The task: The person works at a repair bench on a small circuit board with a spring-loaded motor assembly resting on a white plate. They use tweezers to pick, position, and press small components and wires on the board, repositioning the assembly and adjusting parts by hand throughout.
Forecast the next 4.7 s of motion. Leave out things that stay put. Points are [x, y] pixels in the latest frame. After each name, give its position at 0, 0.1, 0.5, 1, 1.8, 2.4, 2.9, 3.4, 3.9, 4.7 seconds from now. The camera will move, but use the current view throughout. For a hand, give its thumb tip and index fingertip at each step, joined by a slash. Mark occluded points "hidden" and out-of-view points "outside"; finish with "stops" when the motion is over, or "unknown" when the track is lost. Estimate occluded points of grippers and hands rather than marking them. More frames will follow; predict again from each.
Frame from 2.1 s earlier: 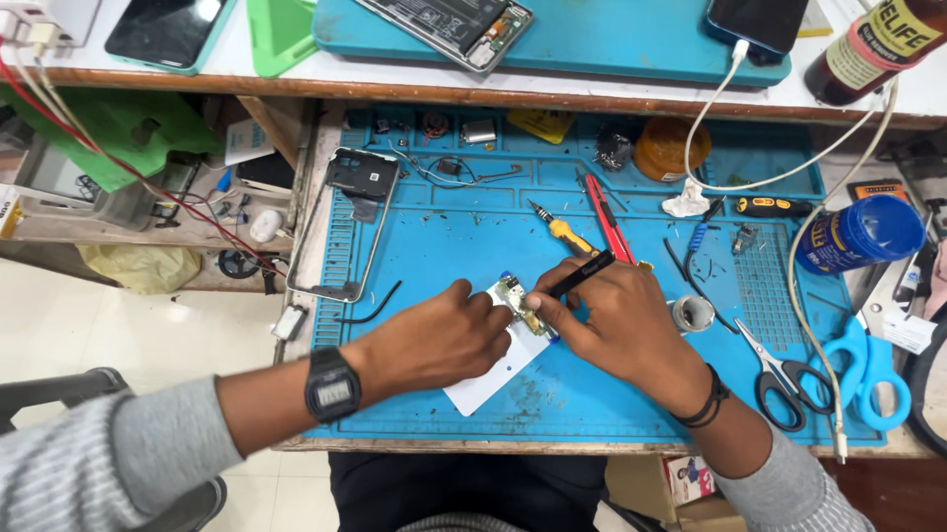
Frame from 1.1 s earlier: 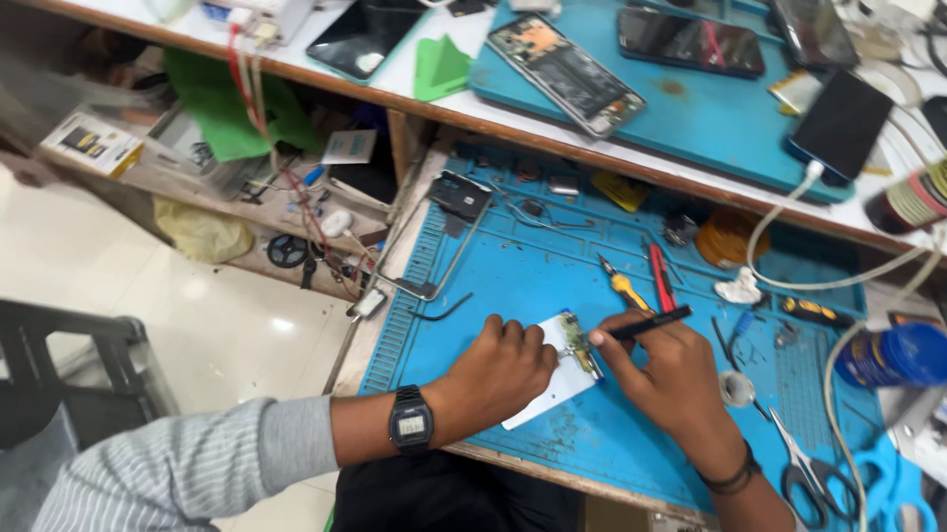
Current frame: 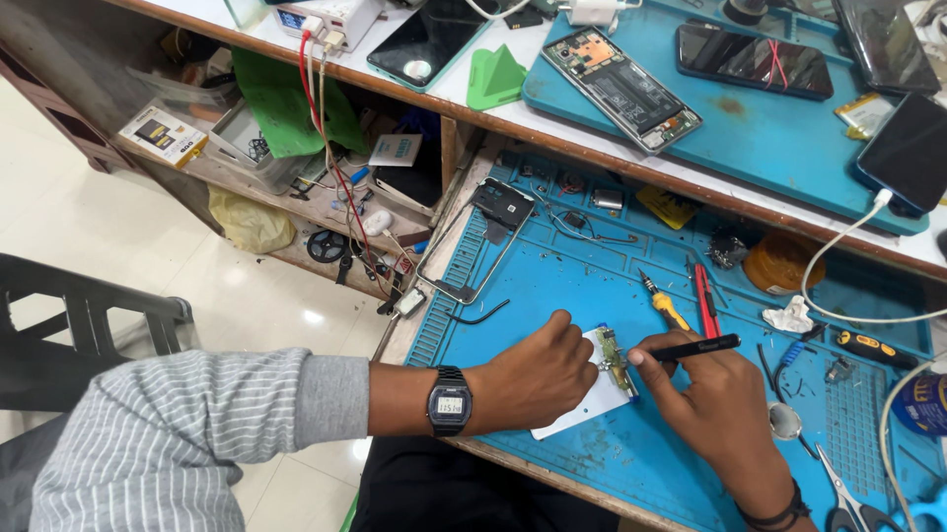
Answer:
black tweezers: [684, 350] [687, 350] [690, 357] [660, 399] [613, 403] [627, 423] [615, 432] [607, 442] [611, 429] [610, 432]
left hand: [567, 382]/[552, 370] [564, 382]/[550, 372] [567, 386]/[552, 376] [560, 459]/[543, 391] [550, 440]/[526, 373] [539, 385]/[564, 361] [543, 392]/[563, 382] [541, 391]/[569, 368] [543, 388]/[560, 369] [558, 393]/[562, 376]
right hand: [635, 358]/[647, 354] [637, 358]/[648, 355] [637, 359]/[646, 354] [669, 385]/[655, 333] [616, 421]/[605, 389] [626, 434]/[593, 399] [593, 455]/[582, 412] [583, 449]/[586, 406] [592, 435]/[594, 395] [601, 433]/[603, 407]

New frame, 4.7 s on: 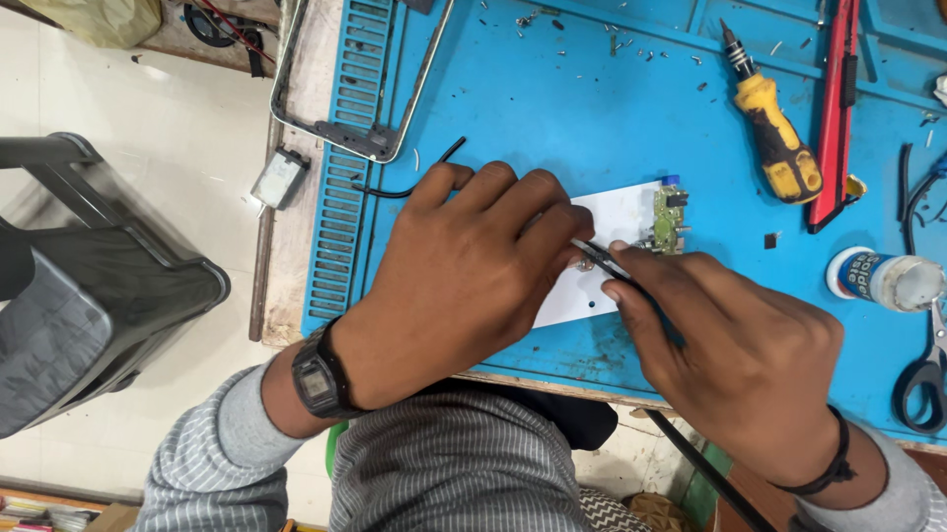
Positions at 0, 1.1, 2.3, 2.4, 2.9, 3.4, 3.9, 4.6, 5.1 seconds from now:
black tweezers: [633, 288] [637, 307] [644, 301] [644, 299] [644, 276] [658, 270] [663, 257] [648, 250] [610, 270]
left hand: [563, 248]/[568, 223] [566, 259]/[570, 232] [574, 266]/[563, 246] [571, 266]/[562, 242] [578, 271]/[553, 252] [561, 265]/[548, 246] [549, 265]/[540, 260] [572, 267]/[563, 236] [563, 262]/[562, 198]
right hand: [621, 288]/[626, 257] [610, 311]/[625, 283] [610, 298]/[635, 274] [618, 297]/[641, 279] [636, 278]/[642, 258] [661, 280]/[641, 261] [656, 261]/[649, 253] [657, 249]/[647, 242] [615, 266]/[627, 266]

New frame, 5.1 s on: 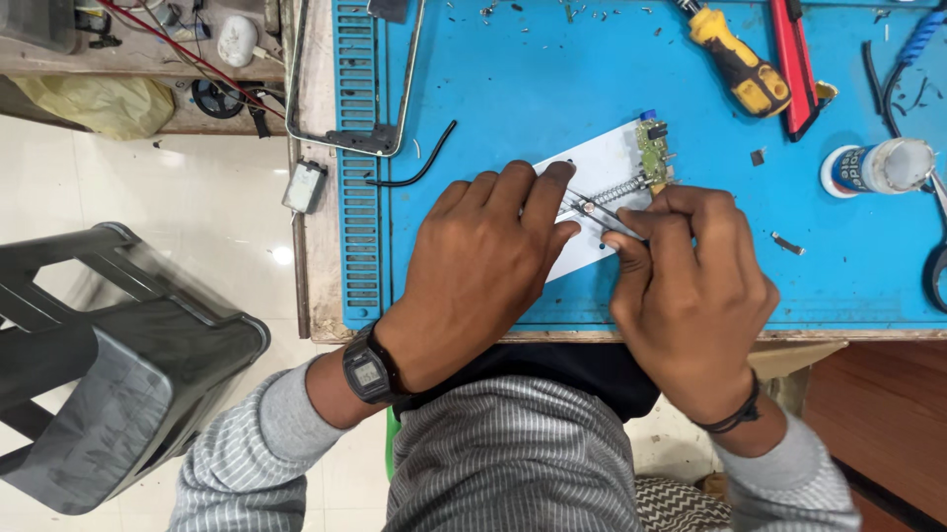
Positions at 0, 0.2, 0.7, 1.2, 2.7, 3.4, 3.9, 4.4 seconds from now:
black tweezers: [618, 225] [611, 228] [609, 240] [605, 256] [598, 258] [599, 256] [601, 259] [587, 250]
white spring-clamp plate with circuit board: [589, 201] [577, 203] [570, 214] [559, 217] [555, 212] stops
left hand: [573, 228]/[559, 168] [550, 266]/[550, 163] [512, 269]/[648, 164] [572, 263]/[629, 127] [533, 245]/[536, 204] [519, 236]/[528, 207] [519, 219]/[533, 209] [519, 223]/[525, 212]
right hand: [623, 221]/[633, 217] [616, 226]/[622, 215] [587, 244]/[594, 213] [594, 257]/[592, 224] [601, 274]/[562, 228] [602, 278]/[565, 233] [607, 282]/[564, 236] [586, 251]/[588, 223]

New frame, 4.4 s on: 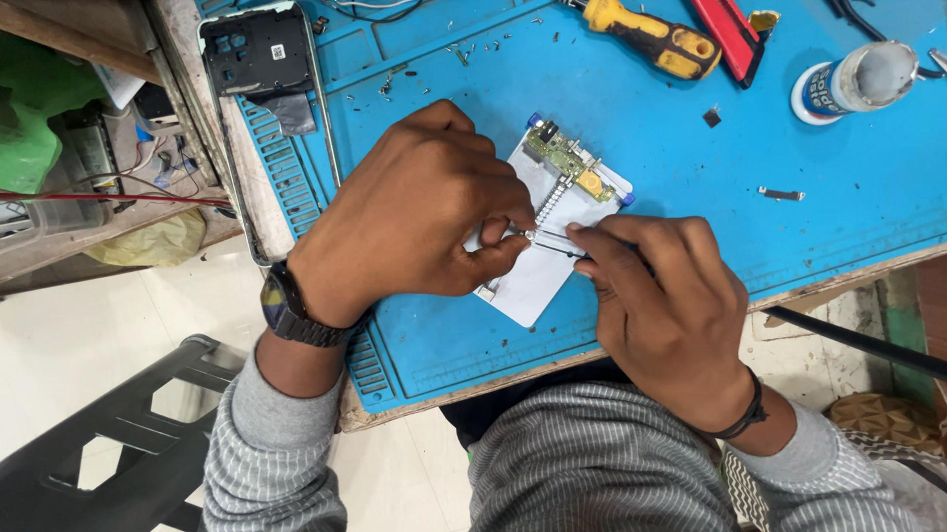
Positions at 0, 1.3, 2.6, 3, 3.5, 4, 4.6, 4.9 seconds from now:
black tweezers: [586, 250] [584, 251] [577, 283] [557, 288] [567, 285] [582, 270] [696, 71] [717, 29]
white spring-clamp plate with circuit board: [540, 223] [534, 229] [514, 220] [507, 219] [515, 213] [531, 194] [545, 196] [569, 195]
left hand: [509, 247]/[509, 237] [498, 252]/[511, 234] [483, 218]/[465, 211] [469, 231]/[463, 218] [477, 238]/[475, 237] [500, 220]/[498, 219] [539, 202]/[499, 207] [572, 201]/[529, 206]
right hand: [587, 249]/[576, 224] [592, 265]/[583, 239] [556, 267]/[563, 258] [543, 283]/[554, 273] [557, 279]/[566, 268] [573, 267]/[578, 256] [704, 71]/outside [681, 40]/outside

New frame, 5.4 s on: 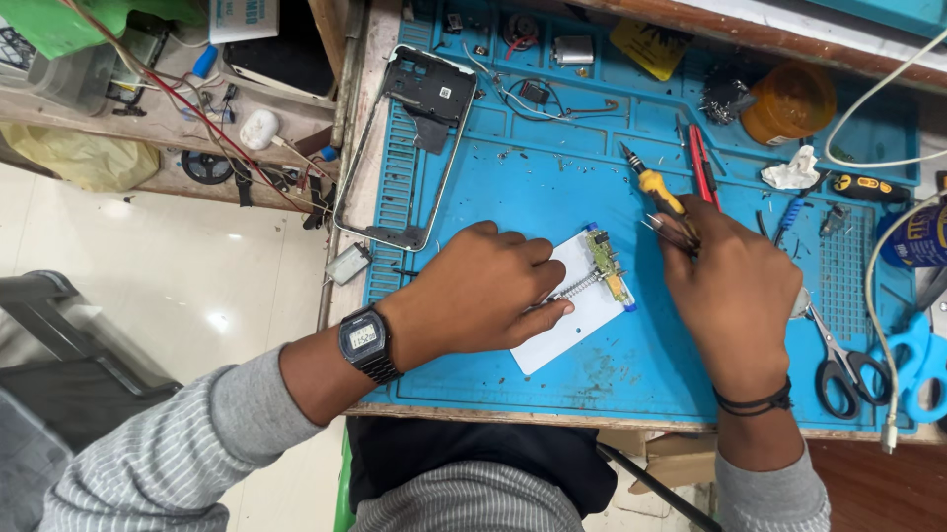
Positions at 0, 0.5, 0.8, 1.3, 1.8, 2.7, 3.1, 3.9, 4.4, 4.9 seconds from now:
black tweezers: [678, 236] [670, 241] [679, 236] [787, 266] [805, 309] [798, 324] [792, 305] [761, 312] [683, 313] [659, 298]
white spring-clamp plate with circuit board: [562, 299] [557, 300] [558, 299] [550, 303] [531, 309] [528, 316] [524, 318] stops
yellow and black screwdriver: [660, 194] [659, 198] [668, 193] [756, 214] [769, 279] [765, 283] [773, 255] [749, 238] [691, 257] [708, 259]
left hand: [564, 310]/[534, 296] [556, 313]/[525, 300] [557, 312]/[524, 298] [547, 314]/[516, 302] [522, 322]/[488, 312] [512, 331]/[478, 319] [501, 332]/[469, 319] stops
right hand: [666, 233]/[682, 203] [652, 238]/[671, 198] [663, 226]/[682, 200] [747, 212]/[775, 207] [781, 250]/[790, 273] [757, 259]/[771, 278] [740, 242]/[764, 254] [712, 272]/[750, 255] [654, 300]/[677, 284] [657, 301]/[660, 290]

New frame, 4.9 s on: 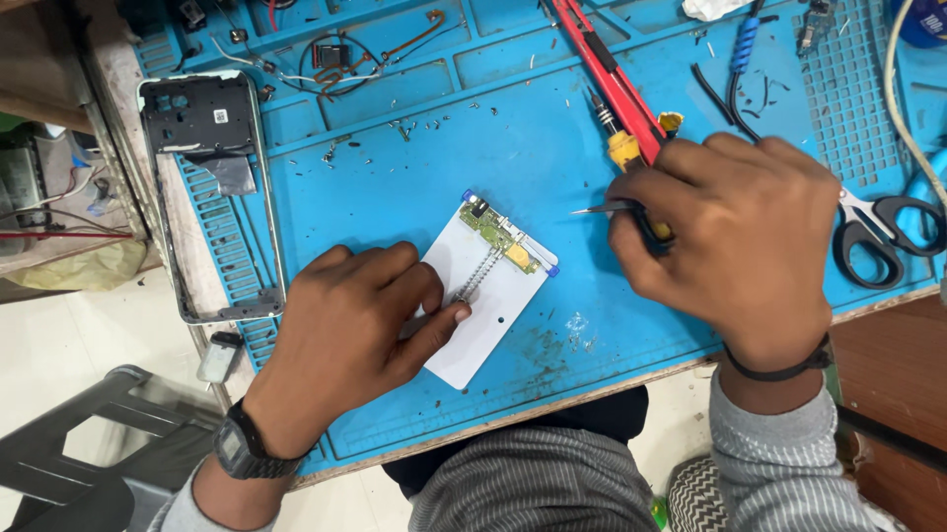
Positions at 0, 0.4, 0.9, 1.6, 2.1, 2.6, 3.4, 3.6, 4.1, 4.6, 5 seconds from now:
black tweezers: [627, 208] [622, 189] [643, 230] [644, 246] [736, 232] [795, 227] [849, 212] [856, 205] [841, 217] [827, 219] [826, 216]
small black square chip: hidden hidden hidden hidden [676, 199] [720, 161] [730, 164] [731, 165] [737, 166] [730, 168] [729, 171]
left hand: [460, 314]/[420, 316] [463, 309]/[425, 308] [468, 309]/[430, 309] [465, 315]/[429, 312] [465, 315]/[427, 314] [456, 312]/[423, 310] [446, 309]/[414, 311] stops
right hand: [627, 212]/[625, 199] [639, 188]/[588, 165] [651, 250]/[625, 222] [635, 249]/[643, 237] [687, 189]/[716, 183] [730, 154]/[733, 146] [755, 147]/[758, 146] [753, 149]/[759, 146] [714, 167]/[739, 139] [702, 180]/[731, 145] [703, 174]/[733, 146]

